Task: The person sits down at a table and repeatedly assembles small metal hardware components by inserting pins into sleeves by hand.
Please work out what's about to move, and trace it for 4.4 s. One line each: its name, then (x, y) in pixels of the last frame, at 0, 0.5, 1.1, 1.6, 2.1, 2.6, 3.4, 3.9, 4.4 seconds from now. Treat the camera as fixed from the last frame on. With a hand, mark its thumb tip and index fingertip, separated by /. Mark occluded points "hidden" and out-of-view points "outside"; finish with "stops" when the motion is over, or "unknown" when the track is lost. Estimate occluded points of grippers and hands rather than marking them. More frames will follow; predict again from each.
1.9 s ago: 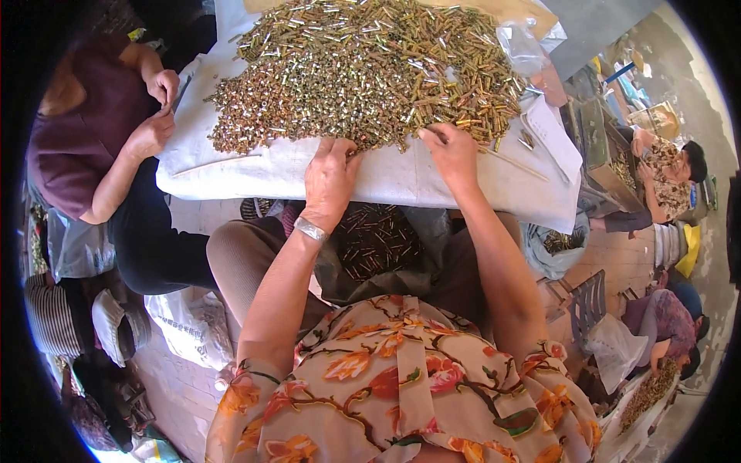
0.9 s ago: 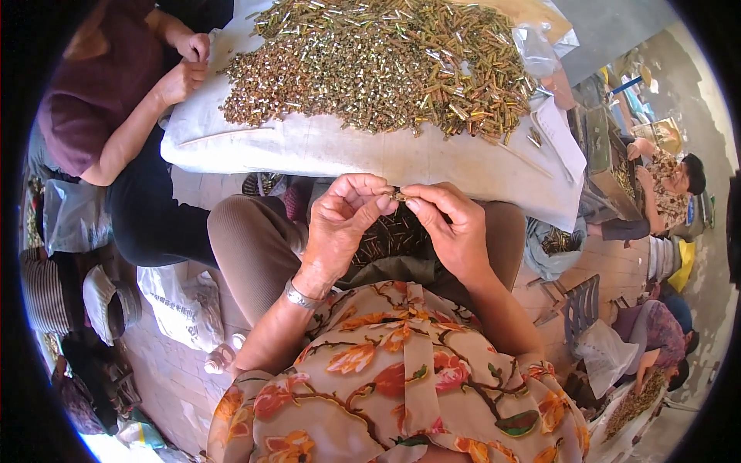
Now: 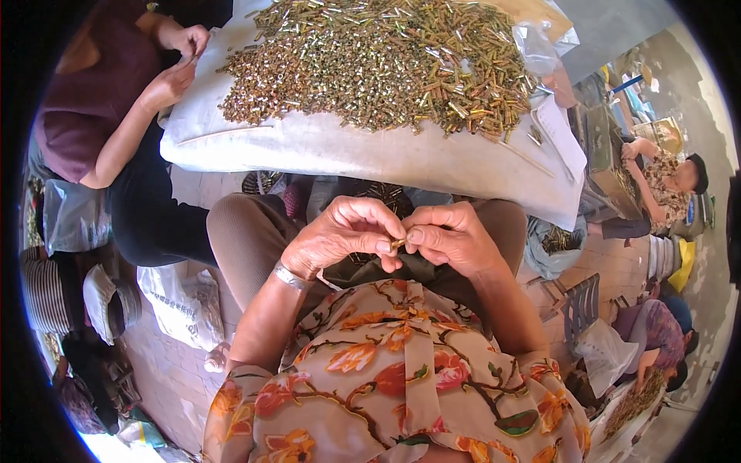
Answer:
brass-colored metal sleeve: (399, 243) (405, 222) (397, 220) hidden hidden hidden hidden hidden hidden
brass-colored metal sleeve: hidden hidden hidden hidden (432, 123) (413, 181) (405, 221) (397, 233) hidden
handful of brass-colored metal sleeves: hidden hidden hidden (452, 190) (450, 191) (449, 193) (447, 213) (444, 195) (441, 182)
left hand: (389, 242)/(397, 232) (392, 223)/(400, 217) (387, 218)/(402, 202) (363, 162)/(360, 155) (347, 127)/(344, 115) (378, 189)/(383, 181) (389, 222)/(398, 211) (382, 227)/(391, 225) (399, 160)/(400, 154)
right hand: (415, 233)/(402, 231) (420, 219)/(413, 215) (413, 215)/(397, 218) (439, 157)/(432, 166) (430, 126)/(431, 118) (419, 187)/(422, 175) (420, 211)/(411, 209) (410, 219)/(402, 228) (433, 152)/(425, 158)

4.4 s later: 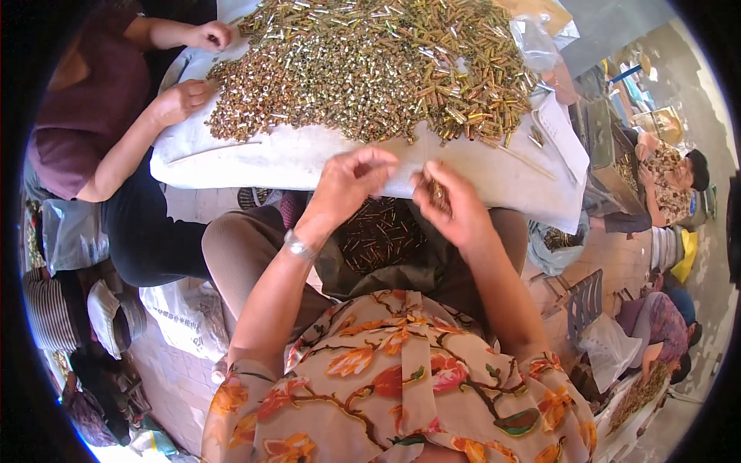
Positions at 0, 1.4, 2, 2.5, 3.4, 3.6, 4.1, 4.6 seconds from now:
brass-colored metal sleeve: hidden (404, 206) (395, 215) (393, 230) hidden hidden hidden hidden
handful of brass-colored metal sleeves: (438, 194) (448, 216) (442, 230) (442, 232) (403, 229) (405, 227) hidden hidden
left hand: (393, 174)/(394, 166) (380, 215)/(378, 194) (375, 223)/(365, 202) (380, 243)/(378, 224) (370, 225)/(374, 210) (359, 211)/(364, 198) (355, 145)/(351, 131) (352, 158)/(353, 143)
right hand: (428, 164)/(420, 169) (418, 206)/(417, 195) (411, 224)/(409, 212) (412, 230)/(408, 221) (435, 188)/(386, 199) (437, 186)/(388, 198) (462, 129)/(464, 118) (458, 123)/(455, 117)

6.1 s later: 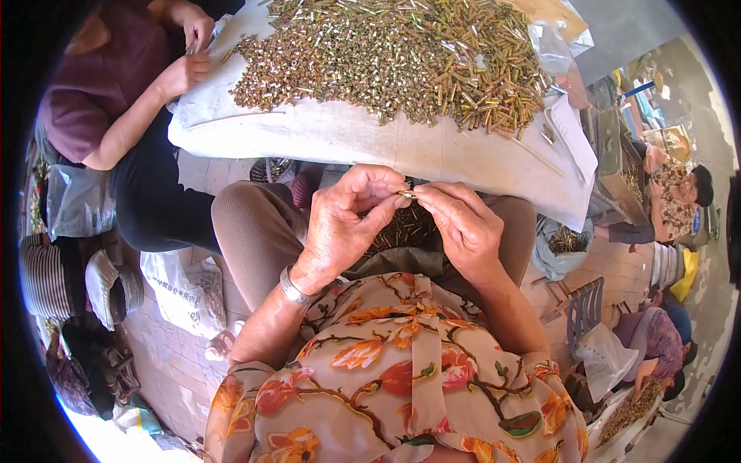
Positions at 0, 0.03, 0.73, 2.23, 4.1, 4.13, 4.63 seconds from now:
brass-colored metal sleeve: hidden hidden hidden (478, 108) (411, 190) (410, 190) (412, 208)
left hand: (397, 199)/(397, 182) (397, 199)/(397, 182) (398, 204)/(399, 186) (383, 130)/(384, 126) (396, 197)/(396, 179) (396, 197)/(396, 179) (398, 210)/(403, 192)
right hand: (429, 204)/(424, 190) (430, 205)/(424, 190) (429, 212)/(424, 197) (477, 112)/(484, 97) (427, 200)/(423, 183) (427, 200)/(423, 183) (426, 210)/(419, 195)

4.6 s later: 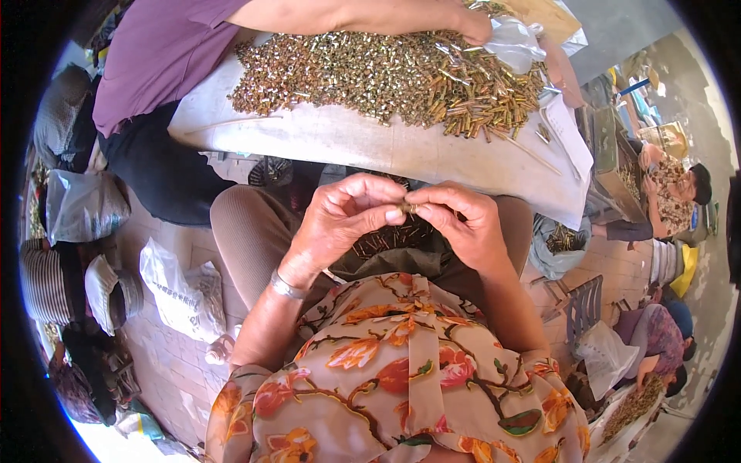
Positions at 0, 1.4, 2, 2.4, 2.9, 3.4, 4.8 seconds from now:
brass-colored metal sleeve: hidden hidden hidden (441, 131) (404, 175) (402, 192) hidden
small metal insert: hidden hidden hidden hidden (390, 175) (392, 190) hidden
left hand: (394, 211)/(399, 193) (390, 208)/(401, 201) (385, 129)/(389, 124) (386, 132)/(393, 126) (379, 179)/(386, 167) (385, 198)/(390, 184) (373, 132)/(369, 125)
right hand: (421, 210)/(414, 196) (416, 217)/(402, 212) (445, 126)/(436, 115) (446, 140)/(441, 134) (418, 183)/(415, 172) (416, 201)/(412, 187) (460, 153)/(449, 155)

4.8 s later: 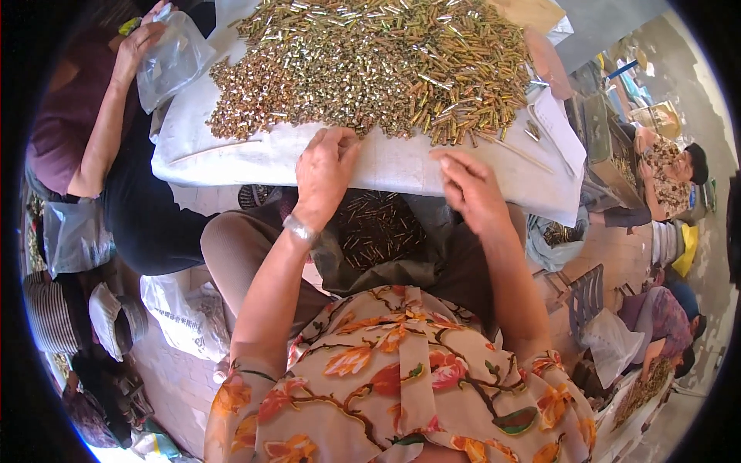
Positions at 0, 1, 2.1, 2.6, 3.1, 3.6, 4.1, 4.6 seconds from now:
brass-colored metal sleeve: hidden (400, 202) (391, 279) hidden hidden hidden hidden hidden
brass-colored metal sleeve: hidden hidden hidden hidden (450, 136) (418, 182) (386, 215) (390, 222)
small metal insert: hidden hidden hidden hidden hidden (380, 181) (375, 214) hidden
left hand: (356, 146)/(351, 139) (376, 208)/(381, 193) (385, 278)/(394, 268) (392, 166)/(394, 153) (381, 145)/(384, 138) (376, 182)/(381, 174) (367, 219)/(372, 207) (375, 230)/(377, 214)
right hand: (447, 162)/(436, 165) (417, 209)/(411, 196) (410, 260)/(397, 257) (446, 159)/(441, 167) (454, 144)/(459, 139) (429, 192)/(421, 181) (403, 224)/(396, 208) (412, 223)/(401, 214)

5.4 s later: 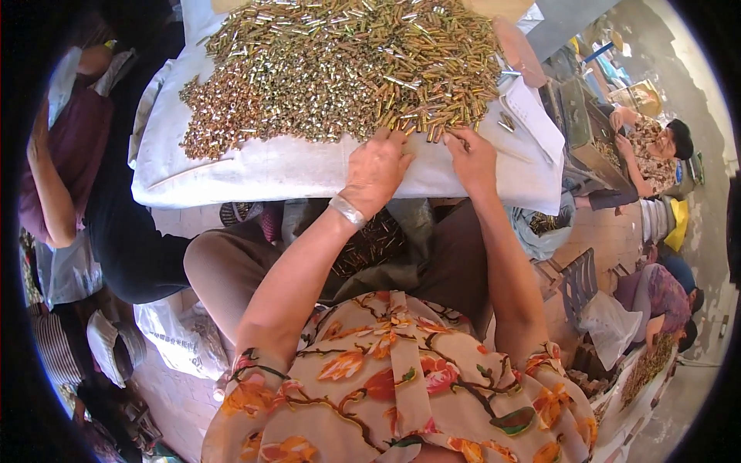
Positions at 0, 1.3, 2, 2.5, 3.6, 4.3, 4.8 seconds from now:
brass-colored metal sleeve: hidden hidden hidden hidden (411, 169) (366, 217) (363, 217)
left hand: (407, 156)/(404, 146) (338, 236)/(339, 222) (344, 244)/(345, 224) (349, 220)/(348, 200) (372, 168)/(370, 157) (345, 219)/(346, 203) (347, 223)/(343, 206)
right hand: (446, 138)/(452, 137) (371, 241)/(364, 225) (374, 242)/(365, 230) (376, 235)/(367, 235) (417, 177)/(409, 168) (380, 224)/(374, 209) (377, 230)/(372, 211)

